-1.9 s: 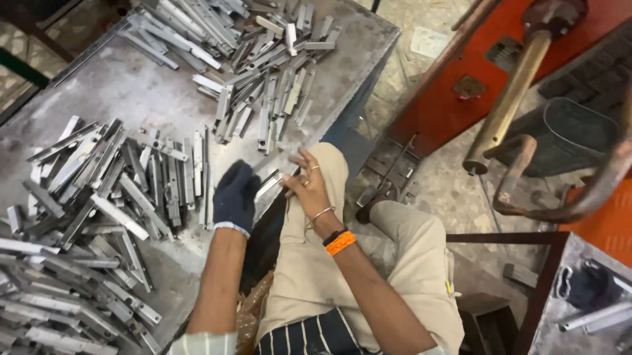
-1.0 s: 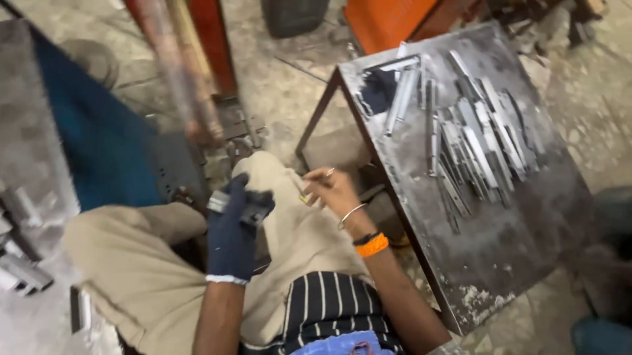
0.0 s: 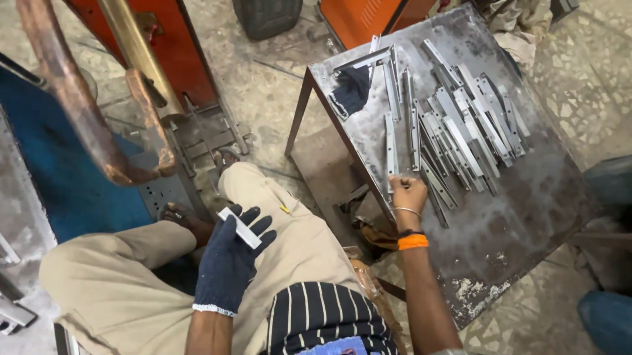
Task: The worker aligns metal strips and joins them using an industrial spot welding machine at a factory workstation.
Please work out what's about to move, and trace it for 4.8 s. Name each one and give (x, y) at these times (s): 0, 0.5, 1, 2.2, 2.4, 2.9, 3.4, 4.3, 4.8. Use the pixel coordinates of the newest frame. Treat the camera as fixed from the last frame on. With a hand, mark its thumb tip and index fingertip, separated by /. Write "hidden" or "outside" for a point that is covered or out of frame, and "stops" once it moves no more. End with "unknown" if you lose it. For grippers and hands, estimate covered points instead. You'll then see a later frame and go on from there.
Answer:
short metal channel: (240, 228) (202, 239) (154, 251) (128, 247) (130, 238) (135, 227) (142, 225) (150, 222) (150, 233)
long metal strip with holes: (391, 151) (231, 213) (202, 235) (93, 300) (95, 288) (101, 279) (110, 277) (124, 275) (121, 289)
left hand: (227, 220)/(240, 208) (190, 235)/(200, 217) (178, 242)/(171, 229) (134, 263)/(146, 234) (142, 260)/(154, 232) (144, 256)/(157, 232) (155, 259)/(169, 234) (163, 257)/(165, 234) (151, 259)/(174, 228)
right hand: (392, 177)/(396, 183) (259, 235)/(254, 206) (253, 216)/(248, 195) (177, 283)/(161, 256) (181, 270)/(168, 248) (191, 267)/(178, 242) (199, 266)/(188, 242) (199, 268)/(190, 246) (206, 275)/(192, 246)

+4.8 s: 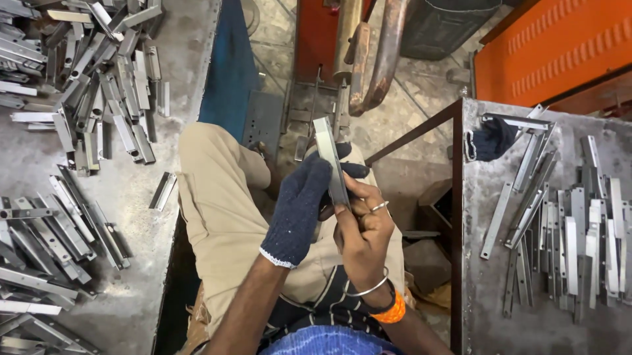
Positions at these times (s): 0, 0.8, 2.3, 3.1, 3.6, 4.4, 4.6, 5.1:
short metal channel: (327, 147) (360, 140) (356, 55) (362, 79) (237, 137) (77, 186) (77, 186) hidden
long metal strip with holes: (334, 173) (364, 167) (356, 94) (364, 123) (249, 162) (97, 211) stops
short metal channel: (163, 190) (163, 190) (163, 190) (163, 190) (163, 190) (172, 183) (161, 172) (332, 170)
left hand: (325, 167)/(346, 154) (362, 163)/(383, 154) (368, 138)/(349, 93) (370, 174)/(354, 132) (240, 165)/(258, 155) (162, 190)/(152, 190) (163, 182)/(159, 189) (323, 174)/(329, 166)
right hand: (340, 205)/(345, 177) (370, 201)/(375, 180) (356, 135)/(369, 88) (358, 166)/(375, 123) (268, 198)/(271, 189) (257, 212)/(255, 208) (265, 206)/(262, 202) (349, 171)/(353, 171)

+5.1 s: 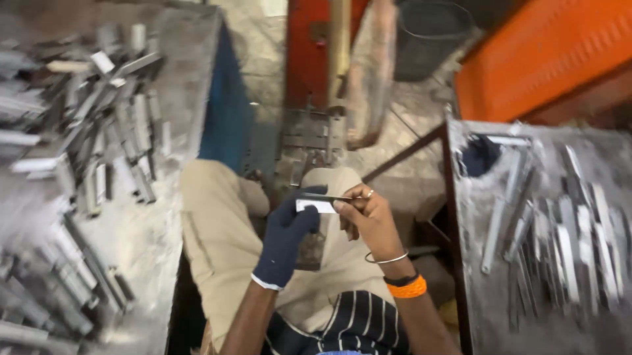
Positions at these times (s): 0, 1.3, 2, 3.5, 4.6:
short metal channel: (321, 203) (369, 215) (297, 183) (321, 176) (312, 176)
long metal strip with holes: (493, 235) (519, 242) (317, 207) (327, 201) (322, 204)
left hand: (313, 208)/(318, 200) (370, 209)/(382, 209) (292, 201)/(301, 202) (319, 205)/(326, 192) (315, 200)/(331, 187)
right hand: (338, 203)/(342, 203) (512, 265)/(518, 257) (323, 237)/(317, 205) (337, 227)/(341, 211) (332, 237)/(332, 208)

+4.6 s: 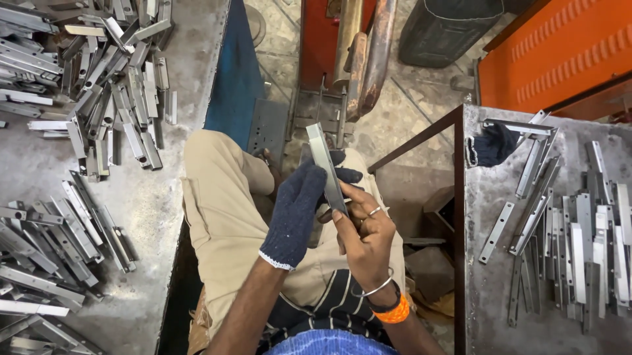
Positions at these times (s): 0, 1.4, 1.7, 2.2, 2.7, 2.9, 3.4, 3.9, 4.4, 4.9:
short metal channel: (320, 151) (366, 123) (362, 111) (362, 67) (370, 87) (368, 100) (255, 126) (86, 220) (51, 207) (52, 214)
long metal strip with holes: (328, 174) (371, 150) (365, 142) (363, 105) (370, 121) (369, 133) (271, 154) (101, 231) (63, 221) hidden
bunch of welded metal strips: (62, 232) (62, 232) (62, 232) (62, 232) (62, 232) (62, 232) (62, 232) (62, 232) (49, 245) (53, 255)
left hand: (321, 174)/(338, 163) (364, 139)/(388, 136) (354, 137)/(365, 136) (369, 159)/(350, 109) (372, 178)/(356, 130) (369, 190)/(352, 142) (262, 165)/(281, 155) (118, 224)/(87, 229) (97, 232)/(68, 227) (94, 230)/(77, 217)
right hand: (337, 213)/(338, 183) (372, 188)/(382, 163) (358, 198)/(374, 151) (353, 159)/(370, 117) (365, 179)/(378, 138) (361, 189)/(371, 155) (290, 197)/(292, 171) (188, 241)/(200, 235) (171, 205)/(178, 203) (158, 220)/(160, 218)

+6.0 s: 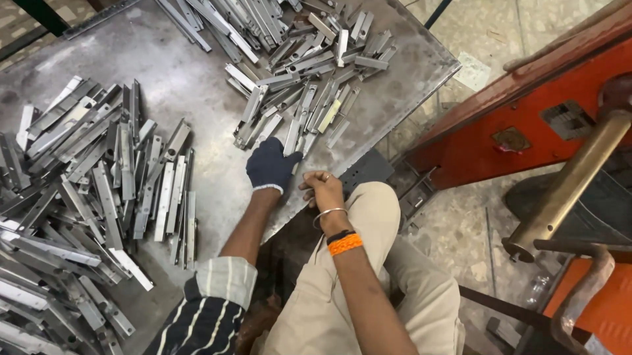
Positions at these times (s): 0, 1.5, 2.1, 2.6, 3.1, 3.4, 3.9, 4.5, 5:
long metal strip with holes: outside outside outside outside outside outside (514, 332) (492, 294) (512, 301)
short metal channel: hidden (311, 167) (455, 250) (469, 291) (483, 319) (483, 313) (463, 288) (460, 259) (479, 263)
small bunch of short metal channels: hidden (280, 175) (269, 160) stops
left hand: (300, 156)/(279, 153) (273, 184)/(278, 199) (452, 263)/(458, 254) (470, 283)/(478, 287) (489, 310)/(495, 309) (489, 305)/(495, 304) (467, 279)/(470, 280) (460, 272)/(468, 283) (470, 285)/(477, 290)
right hand: (309, 178)/(307, 177) (299, 167)/(297, 158) (449, 273)/(445, 271) outside outside outside (457, 346)/(480, 313) (446, 313)/(463, 290) (466, 316)/(479, 301)

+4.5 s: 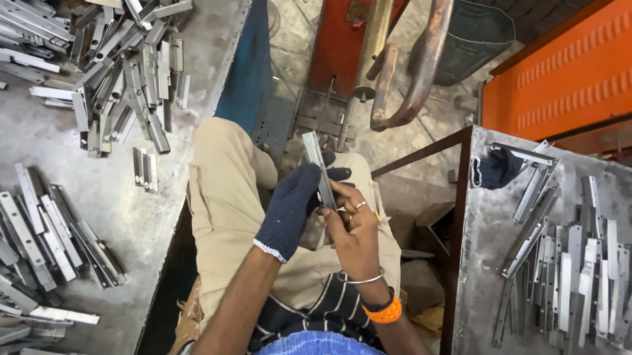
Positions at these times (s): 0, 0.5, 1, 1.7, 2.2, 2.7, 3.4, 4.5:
long metal strip with holes: (320, 174) (333, 172) (337, 173) (339, 172) (341, 174) (345, 173) stops
short metal channel: (313, 158) (326, 151) (331, 150) (334, 149) (335, 151) (340, 150) stops
left hand: (316, 169)/(334, 174) (325, 175)/(340, 175) (328, 178)/(332, 169) (333, 172)/(339, 158) (332, 166)/(337, 150) (338, 171)/(344, 169) (343, 171)/(331, 135) (343, 169)/(335, 133)
right hand: (326, 211)/(329, 182) (339, 202)/(343, 184) (343, 205)/(348, 185) (345, 205)/(351, 186) (347, 204)/(353, 188) stops

